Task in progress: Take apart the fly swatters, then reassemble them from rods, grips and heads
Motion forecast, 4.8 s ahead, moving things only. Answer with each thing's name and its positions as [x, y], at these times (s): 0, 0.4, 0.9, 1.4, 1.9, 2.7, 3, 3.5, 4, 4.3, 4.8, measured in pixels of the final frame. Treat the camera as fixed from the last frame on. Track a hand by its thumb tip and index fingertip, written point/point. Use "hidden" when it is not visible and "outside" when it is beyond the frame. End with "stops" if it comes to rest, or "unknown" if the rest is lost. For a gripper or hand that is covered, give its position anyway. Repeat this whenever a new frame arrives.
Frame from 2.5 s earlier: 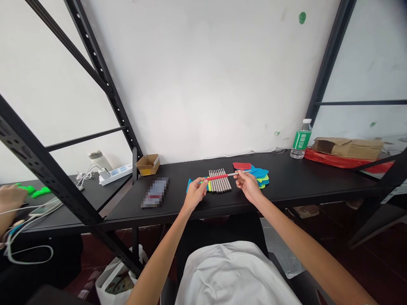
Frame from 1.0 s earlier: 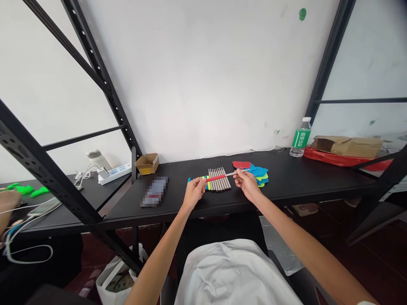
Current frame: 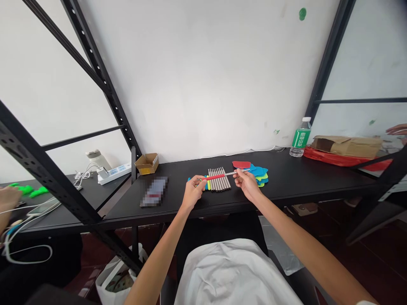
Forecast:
metal rod with red grip: [223, 175] [221, 176] [219, 176] [222, 176] [223, 176] [224, 177] [224, 177] [225, 178] [225, 180] [220, 185] [217, 181]
left hand: [208, 180]/[206, 181] [201, 176]/[201, 190] [200, 176]/[198, 187] [204, 178]/[203, 183] [207, 180]/[205, 182] [208, 180]/[207, 185] [209, 180]/[207, 186] [210, 181]/[210, 187] [212, 182]/[210, 191] [216, 187]/[216, 192] [212, 183]/[212, 189]
right hand: [238, 169]/[236, 172] [238, 169]/[237, 172] [240, 167]/[239, 171] [239, 168]/[237, 172] [238, 169]/[235, 173] [237, 169]/[235, 174] [236, 170]/[235, 175] [237, 169]/[235, 176] [233, 173]/[232, 178] [227, 178]/[225, 182] [234, 170]/[235, 169]

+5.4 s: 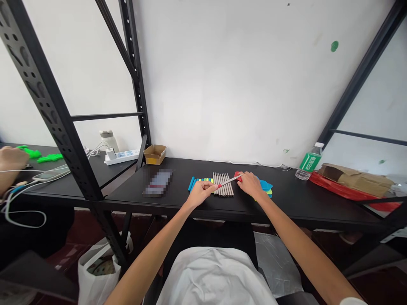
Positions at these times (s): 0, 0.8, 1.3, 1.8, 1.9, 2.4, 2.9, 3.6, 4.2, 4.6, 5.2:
red fly swatter head: [240, 175] [245, 167] [256, 165] [260, 172] [259, 170] [261, 169] [260, 169] [264, 165] [265, 169] [264, 168] [262, 172]
left hand: [219, 186]/[216, 193] [219, 186]/[216, 191] [218, 185]/[217, 190] [219, 185]/[216, 190] [219, 185]/[216, 190] [219, 185]/[216, 190] [218, 185]/[216, 190] [216, 184]/[214, 190] [217, 186]/[215, 190] [217, 186]/[215, 188] [214, 184]/[213, 183]
right hand: [241, 181]/[240, 177] [253, 167]/[251, 165] [254, 173]/[257, 172] [259, 170]/[260, 173] [260, 170]/[260, 173] [259, 173]/[262, 169] [259, 171]/[265, 163] [266, 174]/[266, 158] [272, 168]/[266, 160] [272, 167]/[266, 160] [269, 169]/[268, 165]

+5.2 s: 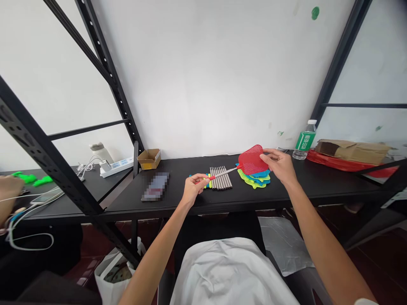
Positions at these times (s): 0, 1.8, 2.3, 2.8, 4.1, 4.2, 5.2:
metal rod with red grip: [216, 176] [202, 174] [201, 173] [201, 172] [201, 173] stops
red fly swatter head: [253, 160] [241, 166] [236, 166] [239, 165] [239, 169] [239, 169] [241, 167]
left hand: [209, 180]/[208, 179] [189, 170]/[190, 180] unknown
right hand: [262, 156]/[261, 152] [244, 165]/[240, 164] [242, 166]/[237, 164] [244, 164]/[239, 164] [245, 165]/[244, 160] [244, 165]/[243, 163] [250, 162]/[244, 164]

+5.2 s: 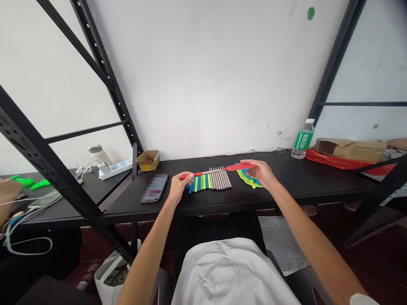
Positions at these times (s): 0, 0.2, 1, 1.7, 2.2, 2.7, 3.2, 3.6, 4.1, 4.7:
red fly swatter head: [240, 167] [237, 162] [239, 164] [240, 164] [240, 164] [240, 167] [239, 164] [240, 164] [241, 165] [242, 156]
right hand: [248, 162]/[243, 164] [246, 164]/[244, 166] [247, 163]/[242, 161] [249, 163]/[243, 160] [247, 163]/[246, 164] [247, 164]/[246, 158] [251, 159]/[247, 158] [250, 162]/[248, 163] [252, 160]/[250, 161] [255, 157]/[252, 150]

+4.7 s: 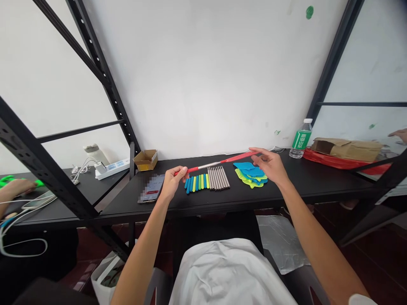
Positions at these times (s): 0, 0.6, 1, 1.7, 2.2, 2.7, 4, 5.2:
red fly swatter head: [240, 157] [242, 163] [240, 164] [243, 160] [241, 158] [239, 159] [240, 157] [219, 157]
left hand: [187, 168]/[188, 178] [190, 170]/[190, 178] [189, 170]/[189, 175] [188, 168]/[189, 171] [190, 170]/[190, 170] [189, 172]/[188, 171] [190, 169]/[192, 170] [195, 163]/[195, 163]
right hand: [253, 157]/[250, 150] [253, 158]/[251, 153] [251, 159]/[250, 160] [254, 156]/[250, 147] [252, 158]/[250, 163] [249, 160]/[251, 169] [258, 152]/[246, 152] [238, 166]/[235, 166]

